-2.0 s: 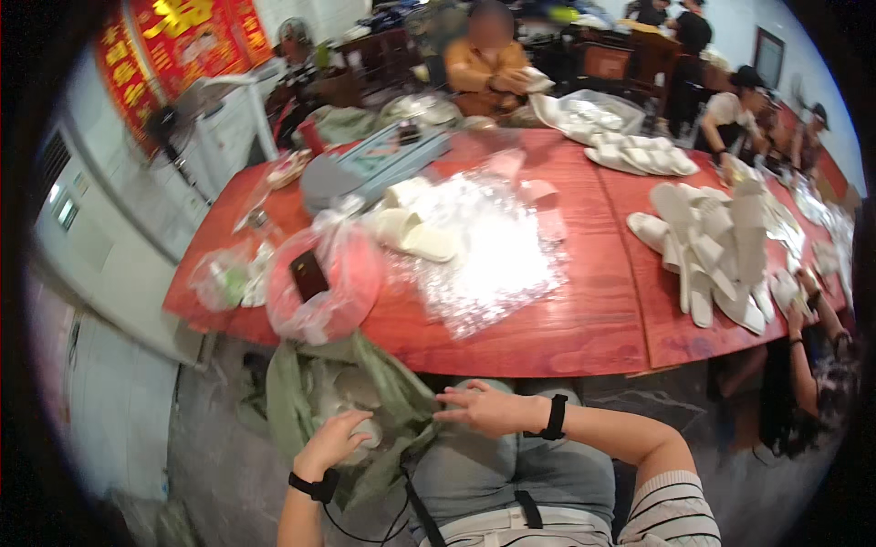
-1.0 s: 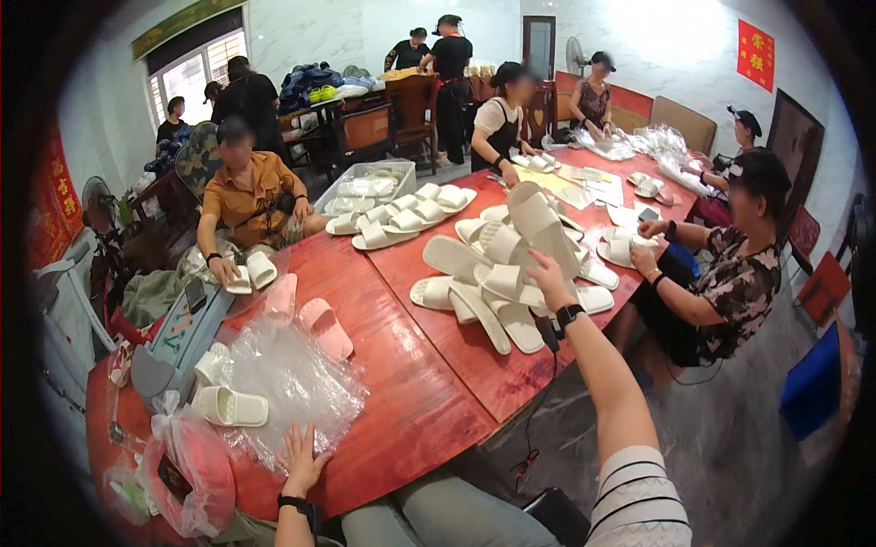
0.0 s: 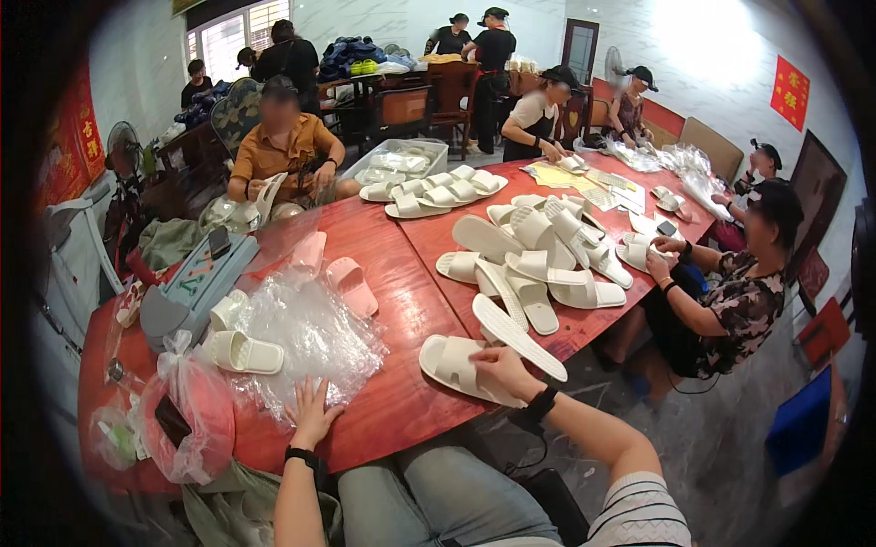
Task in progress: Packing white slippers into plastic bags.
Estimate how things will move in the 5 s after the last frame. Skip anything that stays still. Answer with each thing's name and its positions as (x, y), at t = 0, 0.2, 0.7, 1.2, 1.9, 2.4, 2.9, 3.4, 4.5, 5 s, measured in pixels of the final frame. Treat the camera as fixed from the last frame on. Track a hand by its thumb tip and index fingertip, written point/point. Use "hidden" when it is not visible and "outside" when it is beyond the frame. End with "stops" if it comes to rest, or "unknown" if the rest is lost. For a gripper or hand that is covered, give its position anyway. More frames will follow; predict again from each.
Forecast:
white slipper with plain strap: (468, 369) (430, 374) stops
white slipper with plain strap: (520, 338) (520, 341) (540, 344) (504, 352) (452, 338) stops
clear plastic bag: (308, 342) (308, 342) (308, 342) (308, 342) (298, 350) (322, 346) (323, 375) (326, 396) (307, 370) (309, 361)
right hand: (473, 366)/(471, 360) (495, 353)/(485, 332) (552, 339)/(552, 314) (524, 341)/(518, 319) (461, 338)/(454, 312) (415, 401)/(394, 379) (418, 463)/(397, 454) (407, 407)/(403, 397) (385, 365)/(364, 362) (447, 307)/(439, 300)

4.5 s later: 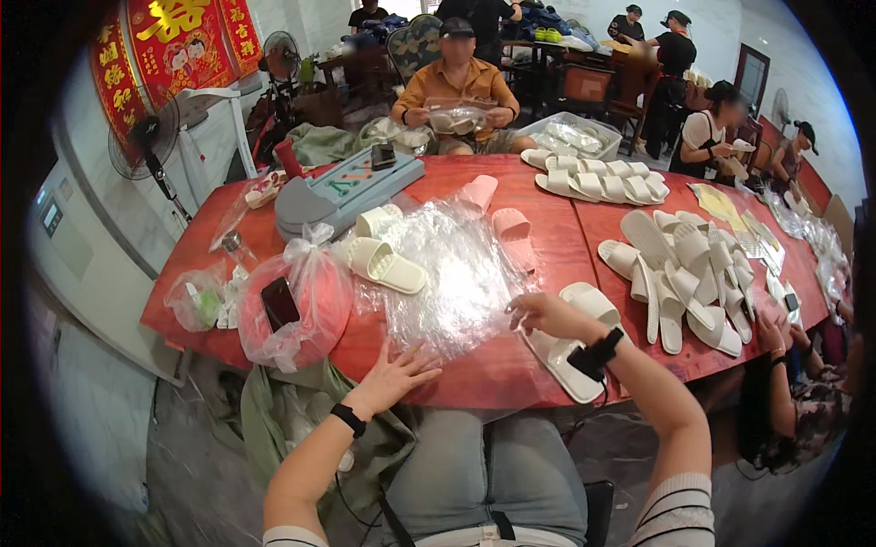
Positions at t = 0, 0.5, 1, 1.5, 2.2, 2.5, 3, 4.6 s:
white slipper with plain strap: (561, 358) (561, 358) (559, 346) (583, 353) (504, 432) (507, 434) (484, 413) (499, 368)
white slipper with plain strap: (594, 315) (594, 315) (601, 329) (619, 333) (531, 385) (536, 391) (533, 386) (554, 350)
clear plastic bag: (452, 301) (453, 294) (450, 297) (447, 306) (447, 304) (447, 313) (459, 325) (523, 355)
left hand: (410, 381)/(439, 368) (409, 384)/(414, 360) (472, 416)/(476, 366) (466, 407)/(464, 373) (453, 395)/(464, 375) (451, 397)/(461, 377) (496, 423)/(517, 392) (501, 445)/(497, 410)
right hand: (529, 323)/(509, 313) (598, 291)/(592, 281) (578, 348)/(573, 339) (600, 355)/(595, 346) (523, 424)/(509, 415) (526, 421)/(511, 412) (512, 410)/(508, 404) (524, 390)/(515, 373)

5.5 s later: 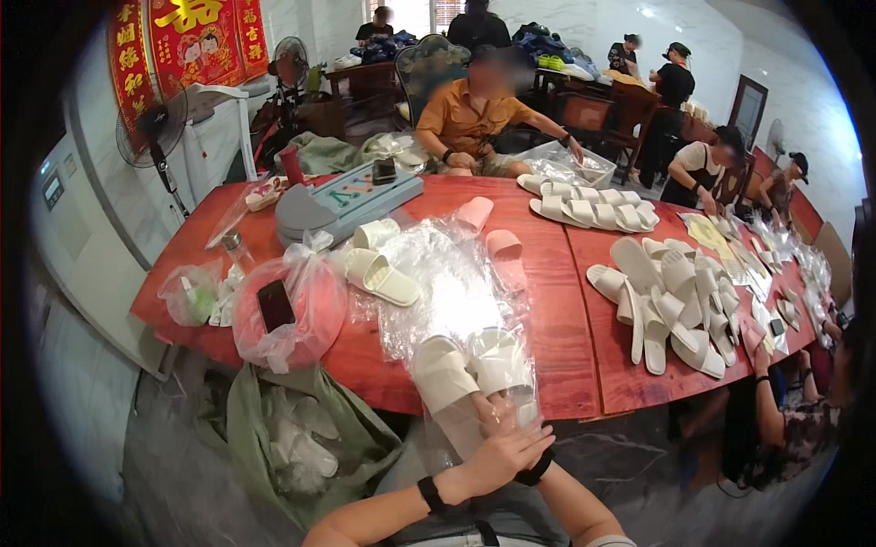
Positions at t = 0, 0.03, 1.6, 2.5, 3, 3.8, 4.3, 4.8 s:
green woven sack: (301, 444) (301, 444) (301, 444) (301, 444) (301, 444) (286, 452) (269, 444) (287, 442)
white slipper with plain strap: (449, 394) (448, 393) (462, 353) (467, 372) (492, 374) (229, 428) (264, 457) (264, 457)
white slipper with plain strap: (504, 376) (505, 375) (517, 355) (520, 375) (531, 358) (255, 405) (282, 415) (282, 415)
clear plastic bag: (476, 390) (475, 389) (485, 371) (494, 377) (512, 370) (236, 417) (272, 442) (272, 442)
left hand: (532, 456)/(550, 436) (531, 456)/(549, 434) (430, 436)/(459, 416) (436, 401)/(430, 410) (415, 441)/(416, 422) (237, 476)/(214, 440) (210, 476)/(194, 441) (252, 483)/(235, 476)
right hand: (482, 418)/(480, 403) (489, 418)/(486, 404) (532, 428)/(529, 407) (538, 418)/(533, 396) (549, 402)/(535, 385) (292, 414)/(266, 402) (332, 470)/(298, 454) (385, 505)/(384, 500)

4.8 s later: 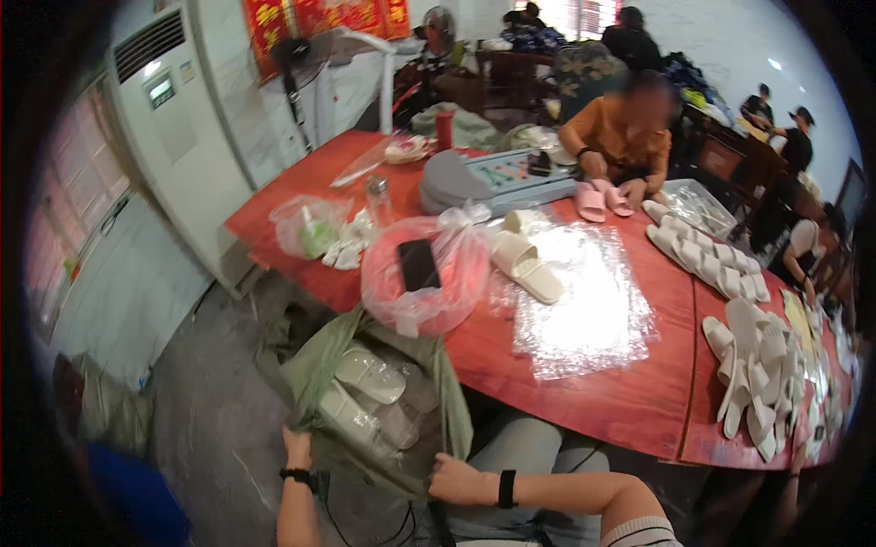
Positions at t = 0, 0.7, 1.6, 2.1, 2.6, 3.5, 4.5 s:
green woven sack: (372, 403) (374, 407) (381, 416) (365, 395) (357, 400) (388, 383) (388, 383)
left hand: (306, 429)/(289, 417) (261, 433)/(273, 421) (297, 437)/(297, 435) (243, 335)/(251, 338) (265, 400)/(232, 377) (611, 465)/(645, 408) (545, 407)/(550, 371)
right hand: (447, 490)/(448, 486) (447, 503)/(437, 475) (457, 482)/(453, 481) (423, 481)/(411, 475) (451, 460)/(434, 450) (613, 458)/(625, 423) (741, 377)/(754, 374)

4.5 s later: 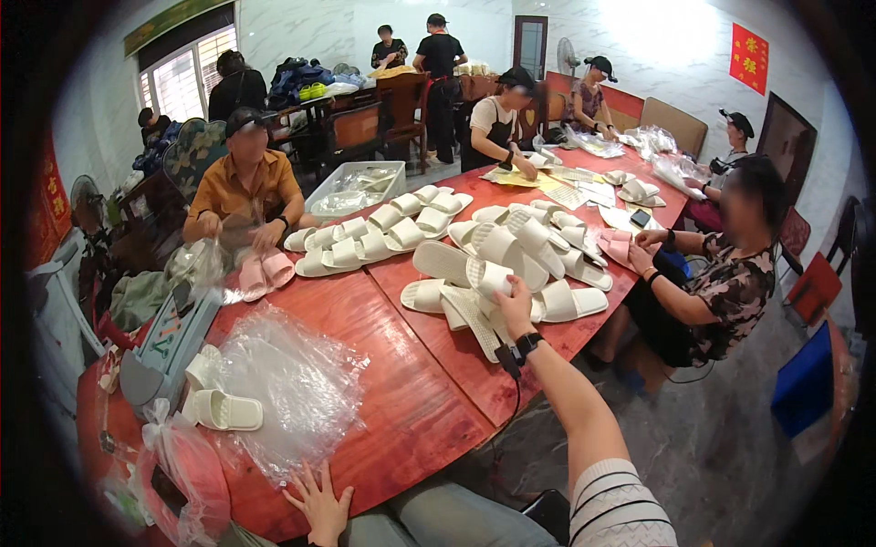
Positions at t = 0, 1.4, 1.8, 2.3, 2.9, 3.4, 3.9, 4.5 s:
white slipper with textured insole: (498, 283) (422, 418) (422, 418) (422, 418) (422, 418) (432, 408) (419, 451) (430, 454)
white slipper with textured insole: hidden (511, 370) (515, 366) (484, 355) (469, 372) (466, 361) (439, 398) (453, 407)
right hand: (490, 293)/(502, 274) (517, 354)/(481, 345) (538, 372)/(500, 340) (497, 361)/(498, 356) (478, 398)/(475, 383) (461, 386)/(451, 384) (447, 434)/(433, 431) (460, 436)/(443, 428)

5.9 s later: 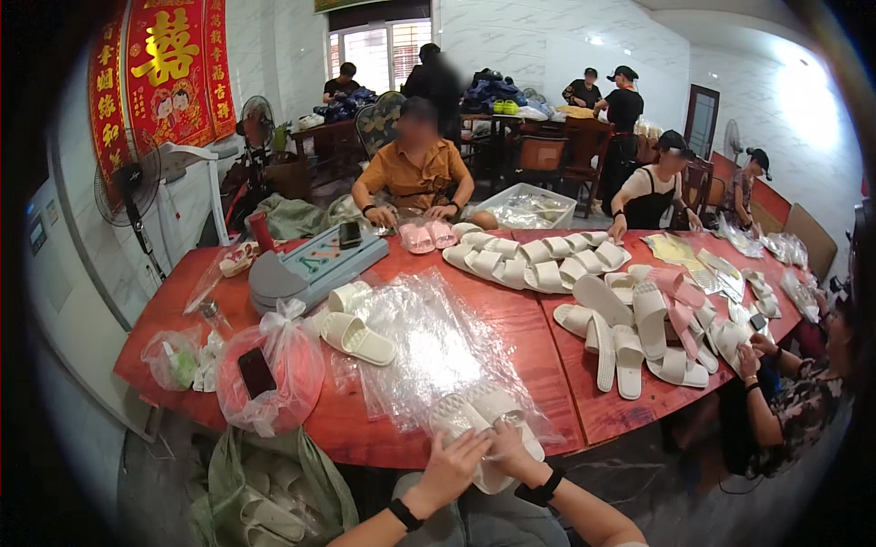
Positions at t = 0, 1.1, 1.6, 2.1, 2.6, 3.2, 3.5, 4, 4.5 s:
green woven sack: (271, 495) (271, 495) (271, 495) (271, 495) (271, 495) (258, 522) (254, 511) (274, 503) (283, 497)
white slipper with textured insole: (468, 440) (445, 407) (444, 409) (448, 412) (448, 425) (264, 514) (281, 529) (281, 529) hidden
white slipper with textured insole: (506, 421) (484, 393) (484, 398) (489, 408) (470, 406) (264, 478) (288, 506) (288, 506) hidden
clear plastic bag: (465, 383) (479, 411) (471, 413) (465, 396) (460, 420) (271, 501) (286, 518) (286, 518) hidden
left hand: (473, 459)/(489, 439) (422, 446)/(410, 440) (445, 473)/(437, 467) (438, 451)/(443, 443) (449, 488)/(445, 461) outside outside (268, 501)/(241, 486) (301, 479)/(290, 466)
right hand: (481, 452)/(482, 437) (534, 510)/(522, 503) (526, 454)/(529, 407) (535, 444)/(526, 423) (498, 431)/(484, 418) (305, 509)/(282, 508) (341, 543)/(325, 534) (380, 533)/(369, 530) (427, 419)/(419, 391)

